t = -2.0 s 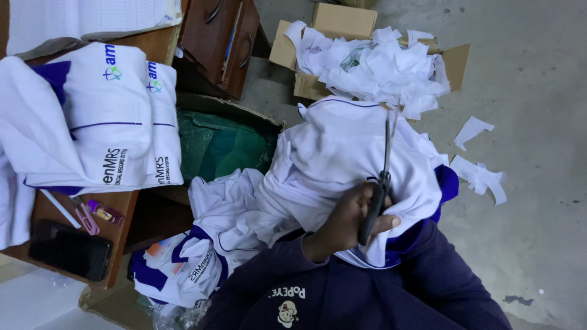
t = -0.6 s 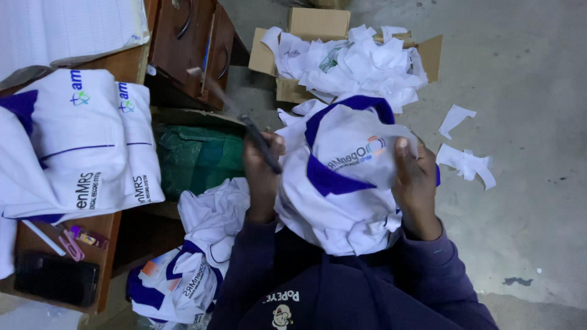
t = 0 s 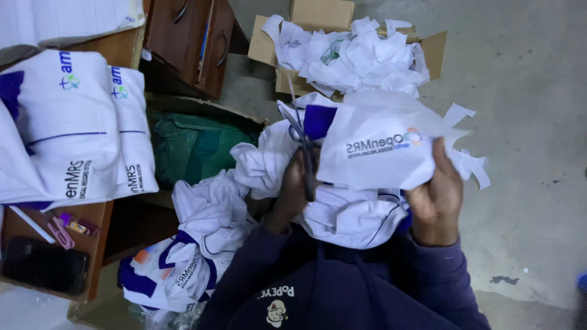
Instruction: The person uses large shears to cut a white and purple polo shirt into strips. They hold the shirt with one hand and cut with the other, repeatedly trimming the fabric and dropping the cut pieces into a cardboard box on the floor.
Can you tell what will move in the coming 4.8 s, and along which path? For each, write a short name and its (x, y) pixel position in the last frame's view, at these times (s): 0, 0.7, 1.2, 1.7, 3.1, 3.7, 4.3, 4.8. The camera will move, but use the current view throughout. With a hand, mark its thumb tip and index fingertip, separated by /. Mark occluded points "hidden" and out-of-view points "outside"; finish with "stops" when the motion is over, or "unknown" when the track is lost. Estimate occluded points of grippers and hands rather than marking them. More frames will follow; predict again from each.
large black-handled shears: (303, 139) (302, 123) (293, 147) (365, 93) (317, 223) (325, 200) (306, 106) (320, 81)
white and purple polo shirt: (335, 183) (344, 184) (346, 184) (346, 187) (319, 174) (317, 168) (337, 166) (361, 159)
white backing fabric scrap: hidden hidden hidden hidden (361, 167) (349, 176) (407, 181) (411, 55)
left hand: (328, 175)/(315, 166) (346, 175)/(338, 156) (336, 174)/(325, 159) (367, 147)/(364, 130) (316, 262)/(315, 257) (330, 235)/(321, 238) (328, 139)/(316, 127) (343, 120)/(333, 106)
right hand: (436, 145)/(414, 132) (380, 193)/(378, 185) (386, 201)/(383, 215) (380, 218)/(377, 226) (351, 199)/(346, 181) (339, 211)/(334, 209) (379, 184)/(369, 181) (393, 68)/(390, 79)

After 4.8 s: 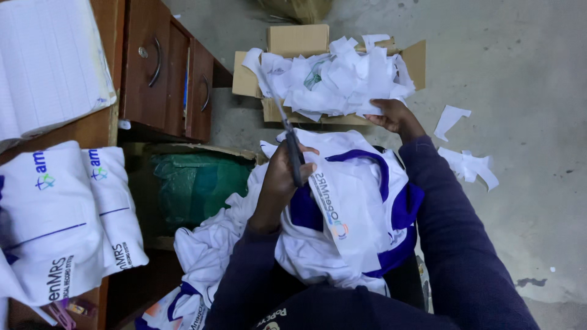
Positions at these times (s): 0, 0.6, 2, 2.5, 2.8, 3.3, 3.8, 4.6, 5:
large black-handled shears: (289, 133) (231, 198) (306, 276) (308, 276) (313, 271) (322, 259) (305, 261) (310, 276) (315, 274)
white and purple polo shirt: (339, 206) (324, 238) (308, 241) (303, 242) (299, 244) (293, 233) (308, 228) (314, 230) (314, 232)
white backing fabric scrap: (378, 92) (364, 116) hidden hidden hidden hidden hidden hidden hidden
white backing fabric scrap: hidden hidden (358, 199) (364, 203) (354, 210) (360, 225) (377, 244) (373, 250) (361, 267)
left hand: (317, 169)/(305, 155) (289, 224)/(276, 211) (303, 314)/(301, 302) (302, 319)/(299, 306) (306, 311)/(303, 301) (319, 307)/(312, 291) (272, 289)/(272, 277) (307, 311)/(298, 287) (311, 309)/(312, 280)
right hand: (366, 100)/(366, 109) (386, 269)/(380, 240) (354, 230)/(344, 230) (364, 235)/(352, 237) (352, 244)/(350, 253) (340, 261)/(338, 262) (410, 250)/(371, 210) (373, 263)/(369, 254) (353, 278)/(352, 257)

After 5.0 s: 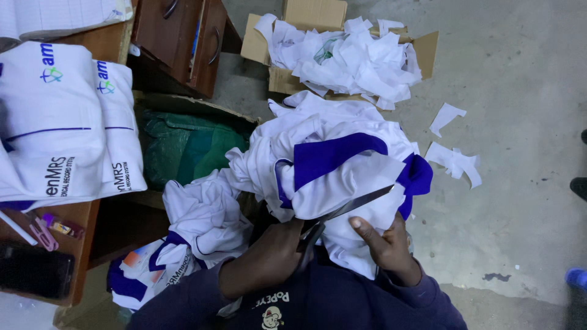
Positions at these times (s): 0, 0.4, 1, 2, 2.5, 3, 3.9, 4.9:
large black-handled shears: (318, 222) (310, 209) (295, 228) (329, 131) (120, 234) (166, 282) (367, 148) (376, 177)
white and purple polo shirt: (326, 174) (320, 168) (305, 172) (316, 170) (230, 174) (241, 249) (217, 253) (217, 253)
white and purple polo shirt: (413, 172) (413, 172) (413, 172) (413, 172) (413, 172) (413, 172) (340, 153) (332, 157)
white backing fabric scrap: (371, 206) (348, 218) (326, 217) (354, 194) (425, 162) (383, 34) (405, 105) (405, 105)
left hand: (311, 254)/(314, 228) (279, 239)/(281, 226) (271, 272)/(269, 257) (331, 168)/(314, 142) (139, 246)/(129, 240) (196, 287)/(195, 279) (378, 182)/(362, 174) (382, 234)/(385, 204)
right hand: (358, 224)/(359, 205) (379, 244)/(360, 192) (314, 232)/(335, 192) (352, 199)/(355, 191) (432, 168)/(438, 182) (393, 38)/(389, 44) (375, 198)/(370, 185) (344, 200)/(334, 193)

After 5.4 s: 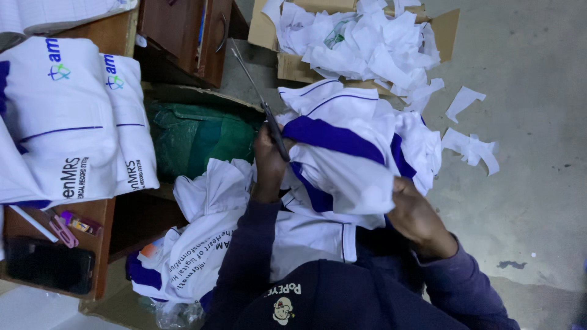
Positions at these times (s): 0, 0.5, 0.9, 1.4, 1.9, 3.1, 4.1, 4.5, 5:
large black-handled shears: (267, 110) (282, 129) (269, 137) (276, 121) (288, 142) (316, 192) (301, 189) (324, 224) (342, 212)
white and purple polo shirt: (353, 151) (354, 154) (341, 162) (354, 158) (342, 156) (354, 154) (346, 156) stops
white backing fabric scrap: hidden hidden hidden hidden hidden (372, 135) (384, 122) (383, 102) (395, 103)
left hand: (299, 142)/(284, 138) (314, 154)/(302, 149) (318, 178)/(316, 167) (325, 151)/(315, 130) (322, 183)/(315, 172) (326, 222)/(317, 215) (316, 228)/(317, 221) (312, 269)/(311, 265) (340, 251)/(338, 242)
right hand: (387, 188)/(371, 172) (357, 166)/(350, 136) (395, 144)/(402, 141) (382, 140)/(358, 137) (369, 120)/(382, 105) (362, 174)/(360, 176) (370, 167)/(374, 170) (382, 138)/(378, 121) (394, 139)/(392, 157)

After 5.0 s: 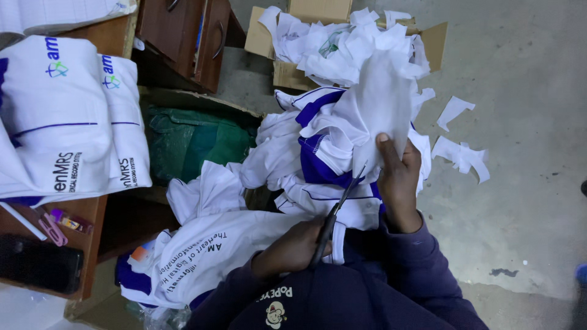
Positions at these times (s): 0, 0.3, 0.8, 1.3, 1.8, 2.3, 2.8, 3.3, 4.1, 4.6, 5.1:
large black-handled shears: (334, 213) (335, 203) (345, 187) (322, 187) (316, 214) (326, 213) (328, 209) (330, 214) (336, 196) (312, 118) (332, 82)
white and purple polo shirt: (335, 151) (330, 151) (329, 146) (328, 145) (329, 149) (330, 150) (332, 150) (332, 152) (331, 154) (347, 141) (360, 134)
white backing fabric scrap: (383, 105) (382, 108) (383, 125) (393, 142) (396, 159) (395, 163) (401, 170) (397, 167) (380, 189) (421, 98) (397, 53)
left hand: (331, 251)/(330, 243) (334, 245)/(335, 226) (346, 228)/(336, 214) (304, 221)/(295, 211) (295, 246)/(292, 232) (318, 250)/(309, 239) (318, 241)/(311, 240) (320, 246)/(314, 240) (337, 233)/(329, 217) (321, 152)/(313, 150) (346, 121)/(330, 101)
right hand: (383, 140)/(381, 157) (380, 146)/(376, 156) (372, 167)/(368, 159) (398, 177)/(385, 160) (374, 196)/(373, 182) (376, 206)/(375, 189) (381, 190)/(388, 171) (381, 197)/(395, 167) (358, 215)/(362, 198) (400, 113)/(401, 106) (409, 34)/(409, 54)

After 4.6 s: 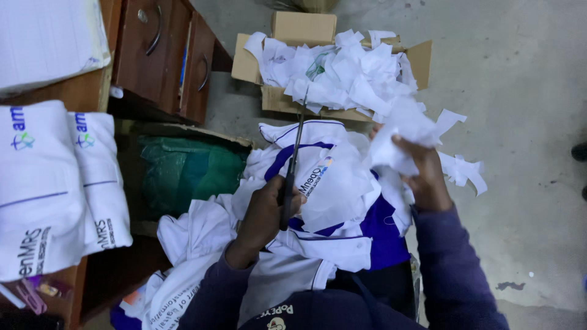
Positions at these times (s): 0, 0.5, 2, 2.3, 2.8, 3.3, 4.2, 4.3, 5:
large black-handled shears: (293, 167) (308, 135) (250, 185) (271, 174) (325, 240) (322, 240) (311, 228) (309, 228) (300, 260)
white backing fabric scrap: (402, 138) (376, 86) (369, 94) stops
left hand: (305, 202)/(297, 198) (325, 176)/(308, 152) (290, 216)/(280, 207) (300, 206)/(289, 202) (321, 278)/(304, 272) (312, 280)/(306, 272) (287, 256)/(278, 244) (282, 254)/(275, 245) (283, 304)/(280, 292)
right hand: (383, 150)/(385, 140) (386, 67)/(389, 82) (354, 172)/(357, 158) (319, 220)/(323, 208) (376, 195)/(365, 192) (374, 211)/(367, 197) (397, 210)/(377, 194) (427, 208)/(372, 180) (372, 251)/(355, 236)

